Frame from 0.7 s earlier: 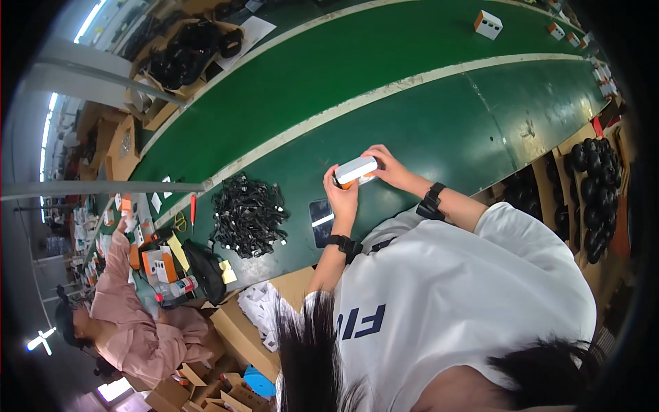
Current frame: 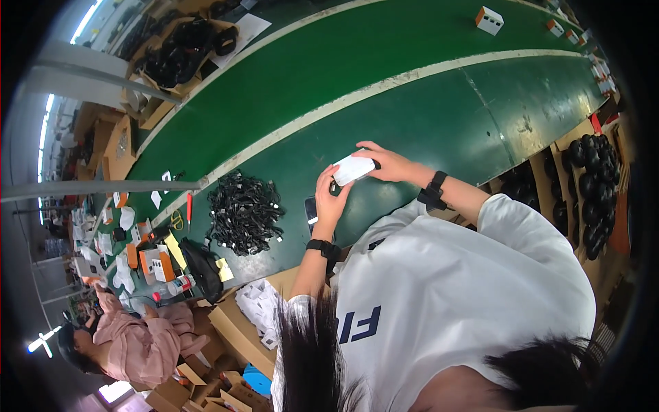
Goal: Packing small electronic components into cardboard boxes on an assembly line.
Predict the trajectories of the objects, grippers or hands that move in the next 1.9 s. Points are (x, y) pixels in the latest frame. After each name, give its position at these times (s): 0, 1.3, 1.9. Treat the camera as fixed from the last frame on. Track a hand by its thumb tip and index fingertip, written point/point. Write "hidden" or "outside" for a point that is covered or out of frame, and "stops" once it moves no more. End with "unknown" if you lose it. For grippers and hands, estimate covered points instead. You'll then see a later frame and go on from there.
small white and orange product box: (353, 170) (355, 161) (380, 50)
left hand: (350, 183)/(339, 171) (359, 189)/(355, 179) (334, 271)/(334, 278)
right hand: (371, 170)/(357, 153) (374, 168)/(352, 141) (388, 53)/(386, 34)

